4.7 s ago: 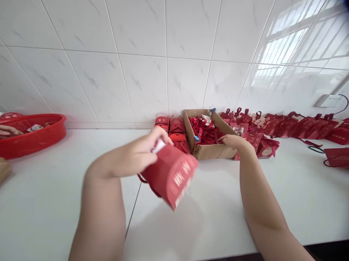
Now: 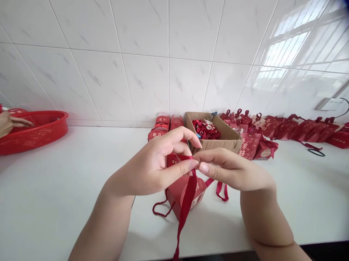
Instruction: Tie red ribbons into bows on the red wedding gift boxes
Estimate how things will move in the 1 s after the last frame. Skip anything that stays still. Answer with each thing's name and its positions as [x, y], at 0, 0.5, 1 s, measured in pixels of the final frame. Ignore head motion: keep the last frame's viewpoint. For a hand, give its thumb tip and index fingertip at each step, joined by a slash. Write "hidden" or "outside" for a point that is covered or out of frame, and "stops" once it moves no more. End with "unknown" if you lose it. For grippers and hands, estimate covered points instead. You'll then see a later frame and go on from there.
red satin ribbon: [191, 186] [219, 200] [216, 200]
left hand: [194, 159]/[197, 152] [179, 175]/[178, 178] [183, 184]/[182, 186]
right hand: [198, 170]/[195, 178] [212, 187]/[225, 193] [211, 185]/[222, 183]

